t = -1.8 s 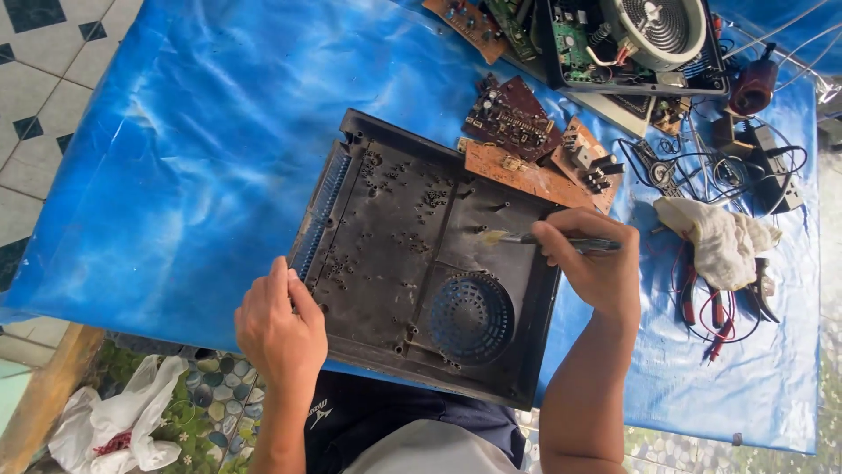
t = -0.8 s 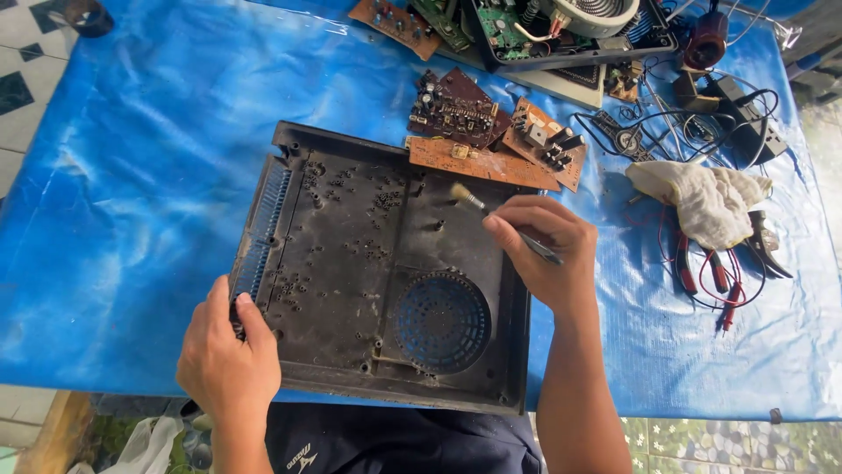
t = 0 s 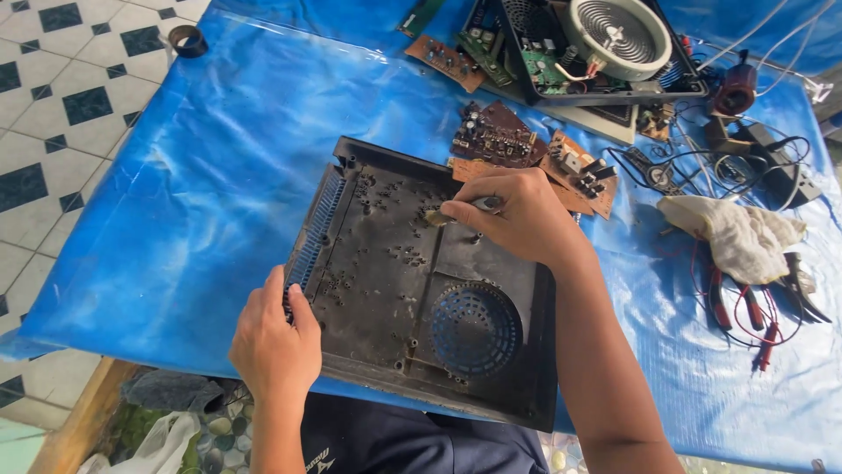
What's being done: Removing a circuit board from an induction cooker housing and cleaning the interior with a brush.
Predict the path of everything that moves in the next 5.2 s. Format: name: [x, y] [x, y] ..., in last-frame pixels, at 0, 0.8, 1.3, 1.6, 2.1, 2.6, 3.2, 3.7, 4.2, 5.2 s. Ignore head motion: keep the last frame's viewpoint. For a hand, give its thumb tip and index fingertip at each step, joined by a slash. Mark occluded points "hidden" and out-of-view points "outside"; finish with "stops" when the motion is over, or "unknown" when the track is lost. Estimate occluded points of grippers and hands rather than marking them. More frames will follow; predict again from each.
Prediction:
small paintbrush with dark handle: [463, 209] [460, 194] [456, 213] [456, 213] [450, 217] [448, 200] [406, 194] [392, 173] [395, 172] [402, 173]
right hand: [448, 209]/[451, 209] [446, 195]/[442, 189] [439, 222]/[436, 220] [438, 225]/[437, 221] [438, 224]/[432, 221] [430, 211]/[430, 210] [393, 187]/[397, 197] [375, 168]/[393, 187] [378, 172]/[381, 179] [384, 168]/[392, 181]

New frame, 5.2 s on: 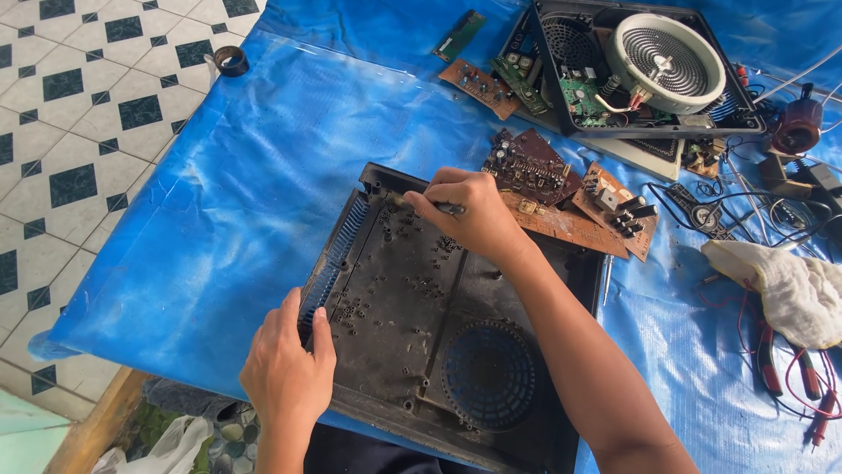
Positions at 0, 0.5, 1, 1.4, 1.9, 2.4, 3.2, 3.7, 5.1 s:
small paintbrush with dark handle: [428, 205] [433, 208] [435, 207] [440, 206] [444, 206] [452, 205] [455, 211] [461, 209] [474, 203]
right hand: [409, 199]/[416, 212] [414, 198]/[420, 216] [419, 196]/[422, 213] [421, 199]/[427, 212] [425, 200]/[433, 213] [432, 194]/[444, 214] [439, 189]/[446, 218] [444, 186]/[453, 215] [455, 180]/[471, 209]

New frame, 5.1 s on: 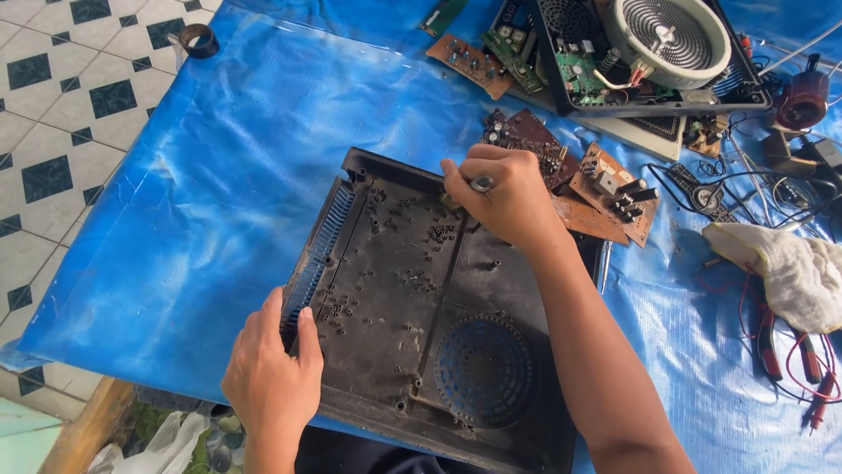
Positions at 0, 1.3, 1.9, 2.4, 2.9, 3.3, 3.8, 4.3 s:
small paintbrush with dark handle: [464, 192] [465, 202] [466, 198] [461, 212] [459, 212] [448, 221] [426, 219] [421, 196]
right hand: [444, 168]/[461, 198] [442, 173]/[458, 209] [443, 169]/[465, 202] [435, 181]/[469, 221] [431, 186]/[449, 224] [420, 193]/[440, 228] [405, 218]/[412, 227] [408, 200]/[403, 192]

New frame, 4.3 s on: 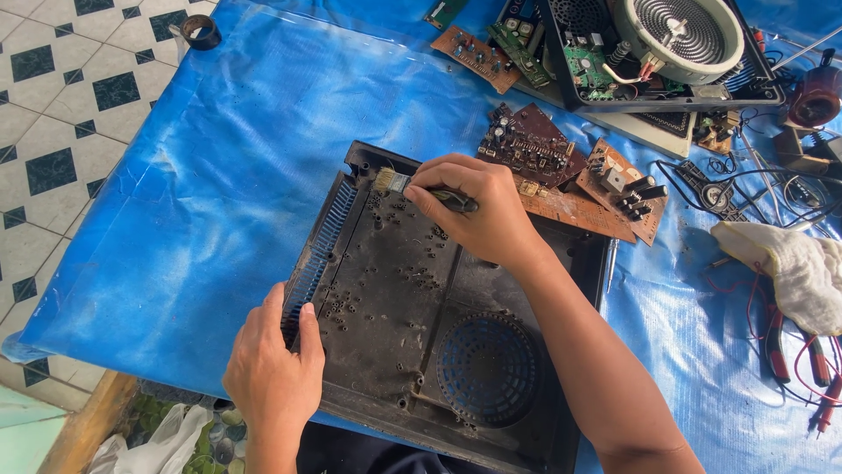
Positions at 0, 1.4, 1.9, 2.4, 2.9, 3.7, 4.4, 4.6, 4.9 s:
small paintbrush with dark handle: [425, 191] [422, 195] [426, 192] [427, 193] [432, 191] [431, 193] [426, 208] stops
right hand: [411, 195]/[407, 186] [410, 190]/[406, 190] [415, 186]/[414, 189] [416, 186]/[414, 192] [420, 181]/[418, 190] [419, 181]/[420, 194] [411, 196]/[412, 214] [416, 186]/[419, 199] [414, 187]/[418, 206]

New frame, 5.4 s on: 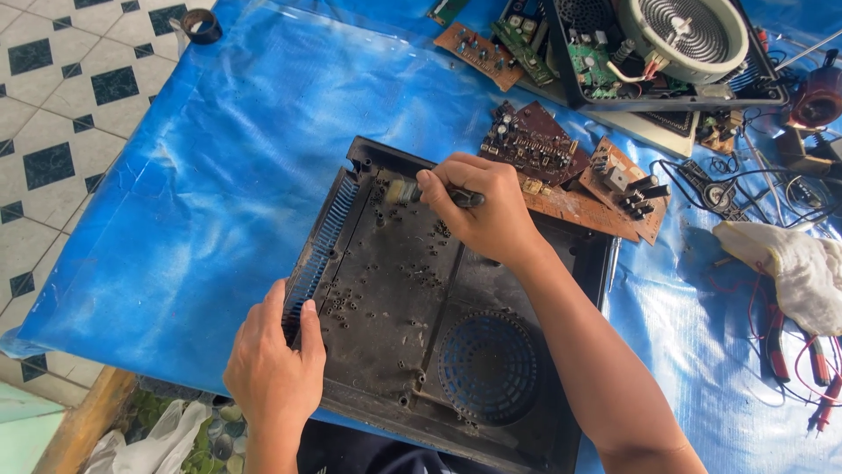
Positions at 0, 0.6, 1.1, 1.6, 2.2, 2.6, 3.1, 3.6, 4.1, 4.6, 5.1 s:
small paintbrush with dark handle: [433, 195] [433, 202] [439, 201] [444, 192] [445, 203] [448, 200] [450, 213] [455, 207] [457, 196] [459, 198] [465, 196]
right hand: [425, 181]/[422, 194] [421, 183]/[422, 204] [428, 177]/[437, 206] [433, 175]/[441, 195] [429, 180]/[439, 211] [437, 175]/[441, 204] [437, 178]/[440, 215] [436, 177]/[446, 212] [438, 171]/[464, 203] [436, 179]/[454, 197] [441, 176]/[463, 198]

